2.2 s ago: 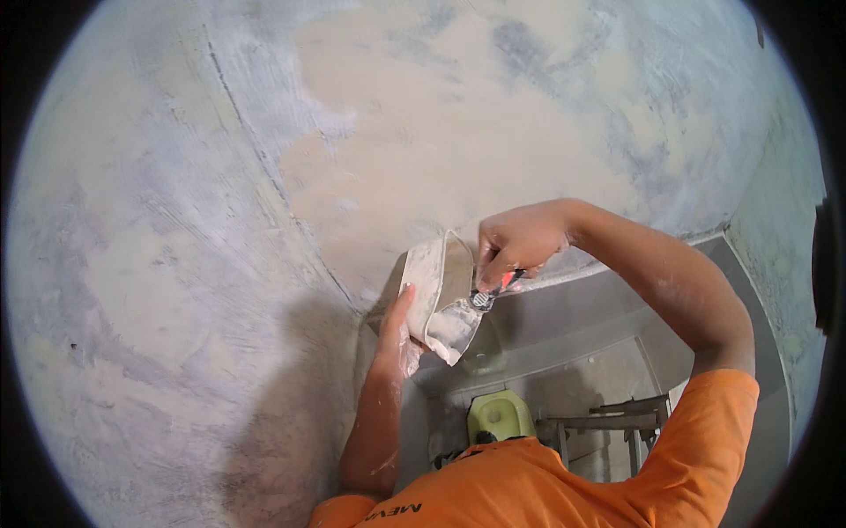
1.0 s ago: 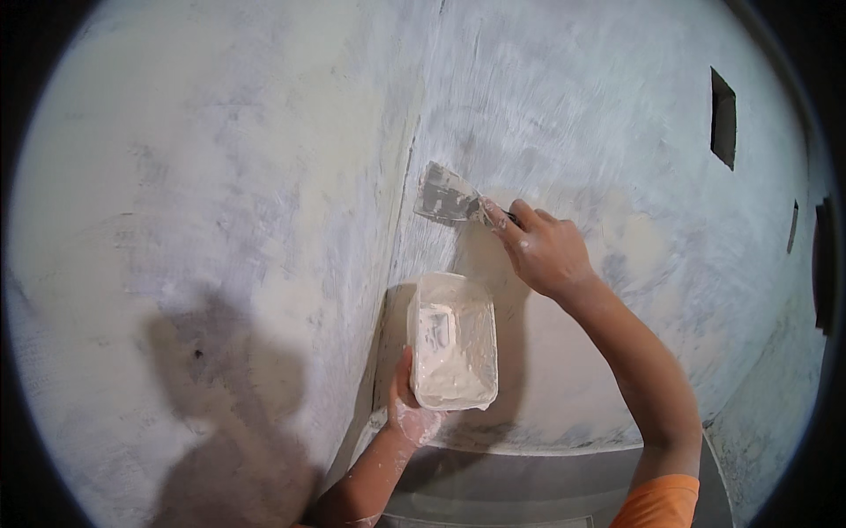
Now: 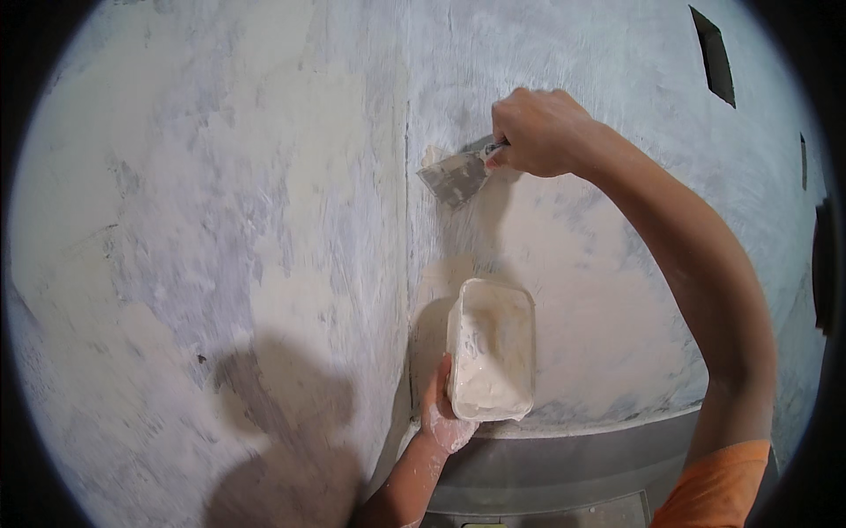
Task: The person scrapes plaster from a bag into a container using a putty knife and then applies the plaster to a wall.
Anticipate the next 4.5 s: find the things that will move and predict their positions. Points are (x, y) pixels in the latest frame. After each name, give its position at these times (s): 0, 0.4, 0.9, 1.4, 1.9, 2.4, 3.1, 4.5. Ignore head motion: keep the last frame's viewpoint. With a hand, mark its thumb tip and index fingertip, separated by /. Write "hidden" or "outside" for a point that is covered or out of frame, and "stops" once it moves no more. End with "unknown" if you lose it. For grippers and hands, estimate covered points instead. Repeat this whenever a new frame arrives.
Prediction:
white plastic plaster tub: (492, 350) (501, 350) (481, 348) (500, 367) (477, 369) (467, 372) stops
putty knife with red and black handle: (476, 160) (547, 111) (565, 161) (485, 283) (501, 221) (517, 204) (503, 218) (522, 206)
left hand: (440, 361)/(476, 346) (448, 359)/(483, 347) (432, 362)/(470, 345) (455, 374)/(490, 363) (444, 382)/(471, 365) (436, 390)/(460, 370) (426, 394)/(449, 373) (424, 392)/(451, 371)
right hand: (502, 163)/(523, 149) (563, 113)/(589, 97) (573, 173)/(607, 187) (503, 283)/(533, 275) (525, 225)/(551, 214) (530, 213)/(557, 203) (516, 229)/(543, 216) (534, 213)/(561, 204)

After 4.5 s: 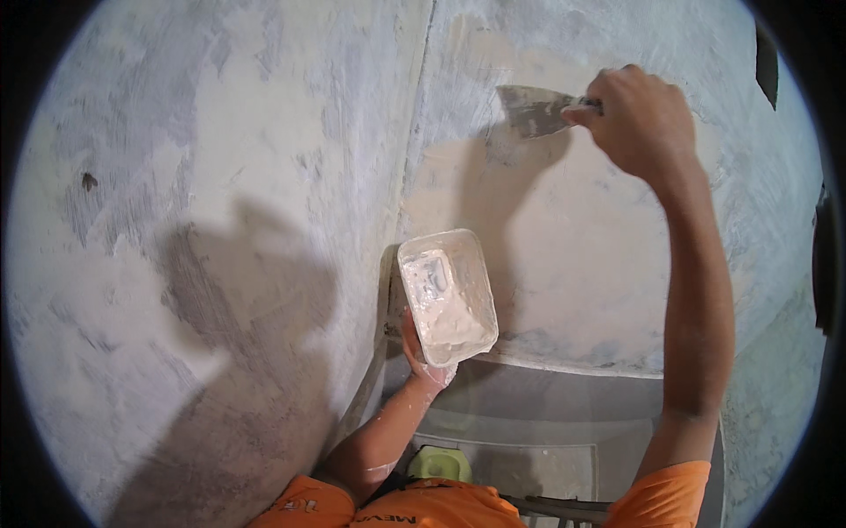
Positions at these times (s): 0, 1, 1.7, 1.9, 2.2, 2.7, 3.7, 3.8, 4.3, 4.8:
white plastic plaster tub: (447, 297) (436, 308) (433, 308) (434, 308) (434, 320) (428, 328) (432, 311) (430, 311) (436, 305) (442, 305)
putty knife with red and black handle: (556, 108) (534, 139) (571, 130) (560, 128) (483, 221) (497, 251) (536, 259) (534, 268) (549, 271) (549, 277)
left hand: (402, 315)/(433, 290) (395, 322)/(422, 298) (395, 321)/(422, 301) (393, 322)/(419, 303) (394, 332)/(416, 313) (387, 337)/(414, 319) (390, 320)/(413, 300) (389, 321)/(413, 301) (392, 316)/(416, 297) (394, 312)/(420, 296)
right hand: (571, 119)/(603, 119) (548, 157)/(560, 159) (597, 132)/(613, 142) (575, 153)/(582, 164) (489, 240)/(491, 257) (494, 260)/(495, 279) (533, 255)/(523, 282) (531, 269)/(521, 295) (547, 275)/(535, 297) (551, 283)/(534, 302)

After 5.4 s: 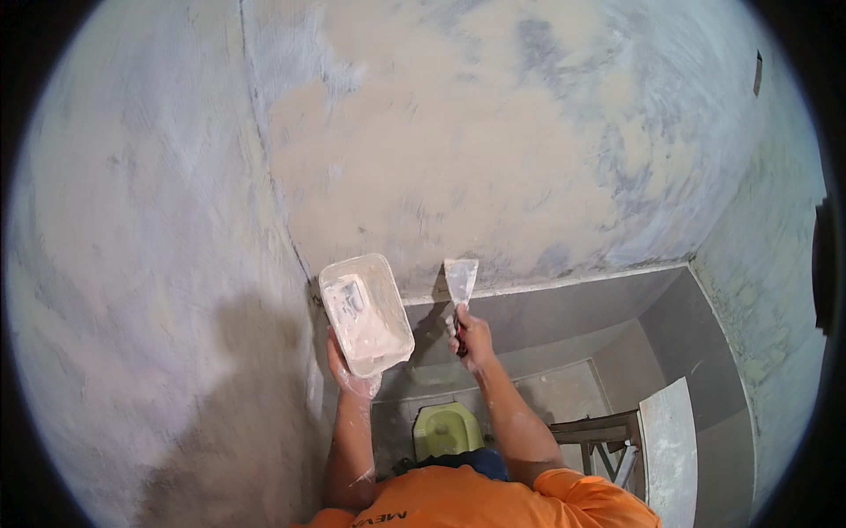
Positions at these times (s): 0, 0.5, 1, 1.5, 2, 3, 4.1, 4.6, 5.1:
white plastic plaster tub: (366, 314) (362, 325) (368, 323) (388, 327) (370, 333) (365, 340) (368, 340) (383, 342) (380, 340)
putty knife with red and black handle: (460, 300) (435, 334) (430, 329) (434, 346) (444, 318) (409, 392) (414, 345) (401, 324) (400, 331)
left hand: (327, 332)/(349, 309) (326, 339)/(349, 321) (335, 343)/(360, 324) (350, 348)/(368, 330) (341, 351)/(345, 329) (325, 361)/(338, 342) (332, 354)/(353, 336) (345, 352)/(368, 337) (339, 348)/(366, 335)
right hand: (463, 303)/(450, 323) (452, 351)/(453, 333) (438, 351)/(431, 343) (435, 353)/(433, 347) (449, 350)/(454, 328) (423, 392)/(420, 410) (433, 366)/(437, 360) (430, 352)/(425, 328) (426, 359)/(417, 337)

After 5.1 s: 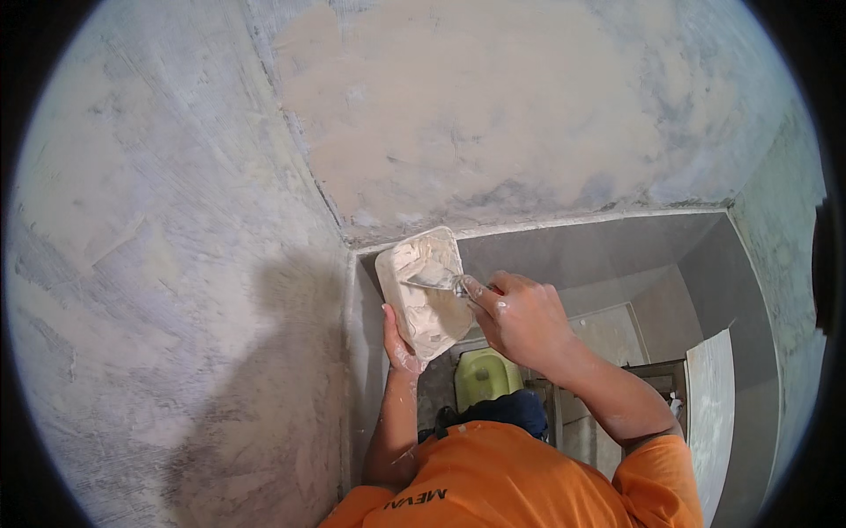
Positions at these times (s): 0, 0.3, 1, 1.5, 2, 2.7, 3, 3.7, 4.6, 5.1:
white plastic plaster tub: (426, 292) (418, 281) (417, 217) (400, 224) (397, 225) (410, 224) (399, 226) (398, 235) (408, 231) (400, 234)
putty knife with red and black handle: (452, 284) (465, 312) (542, 162) outside outside outside outside outside (382, 3) outside
left hand: (381, 306)/(409, 287) (378, 301)/(404, 279) (349, 276)/(414, 216) (337, 292)/(398, 216) (337, 286)/(396, 222) (351, 273)/(405, 223) (334, 280)/(388, 222) (341, 287)/(391, 231) (353, 272)/(399, 229) (346, 282)/(389, 230)
right hand: (484, 315)/(473, 289) (492, 329)/(488, 310) (593, 227)/(578, 179) outside outside outside outside outside (428, 10)/(473, 0) outside

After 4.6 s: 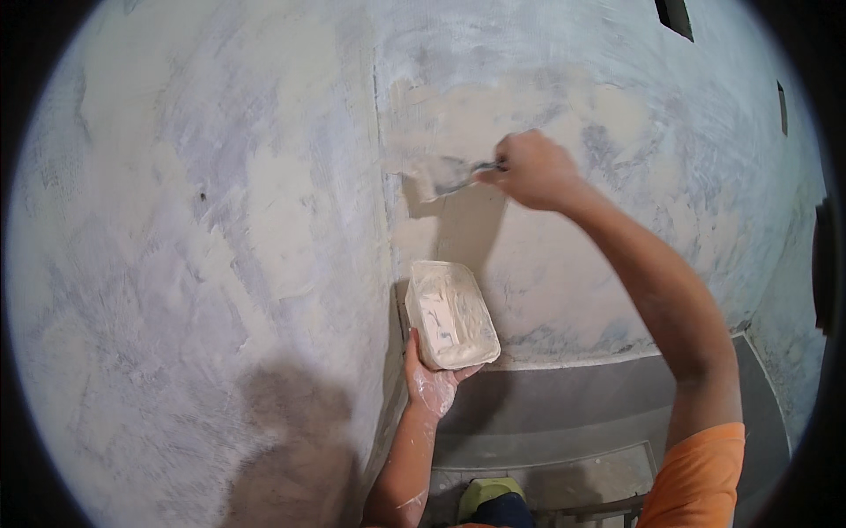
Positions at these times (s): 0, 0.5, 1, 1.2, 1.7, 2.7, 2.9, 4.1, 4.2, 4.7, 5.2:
white plastic plaster tub: (452, 315) (447, 314) (450, 316) (450, 317) (449, 320) (448, 317) (448, 318) (455, 329) (451, 330) (458, 332) (457, 340)
putty knife with red and black handle: (464, 172) (509, 144) (548, 111) (469, 195) (473, 119) (452, 162) (472, 75) (503, 204) (475, 162) (513, 268) (467, 248)
left hand: (411, 330)/(446, 315) (406, 333)/(440, 313) (408, 332)/(444, 315) (410, 334)/(444, 317) (409, 336)/(444, 321) (409, 334)/(444, 318) (408, 335)/(443, 318) (415, 340)/(444, 330) (410, 339)/(438, 329) (419, 338)/(445, 329) (422, 344)/(447, 340)
right hand: (486, 181)/(512, 175) (532, 148)/(559, 145) (563, 117)/(590, 117) (487, 194)/(513, 183) (484, 111)/(498, 98) (467, 170)/(490, 168) (481, 97)/(511, 109) (501, 208)/(495, 228) (474, 161)/(467, 178) (512, 281)/(509, 297) (465, 252)/(465, 269)

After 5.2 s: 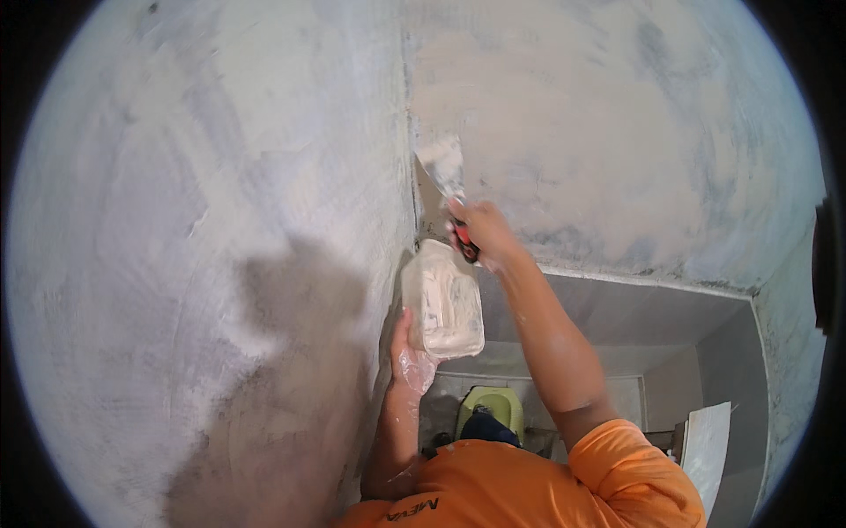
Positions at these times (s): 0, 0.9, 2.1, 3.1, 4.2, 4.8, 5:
white plastic plaster tub: (443, 301) (443, 306) (457, 312) (515, 296) (609, 231) (578, 231) (568, 232)
putty knife with red and black handle: (452, 195) (541, 273) (607, 303) (685, 214) (704, 138) (668, 124) (673, 147)
left hand: (404, 310)/(432, 298) (400, 320)/(425, 304) (412, 316)/(441, 304) (472, 291)/(502, 281) (582, 222)/(596, 218) (539, 224)/(562, 216) (528, 229)/(552, 219)
right hand: (449, 200)/(450, 220) (542, 281)/(545, 304) (608, 304)/(600, 324) (692, 220)/(677, 240) (716, 164)/(710, 188) (689, 146)/(682, 160) (692, 167)/(685, 179)

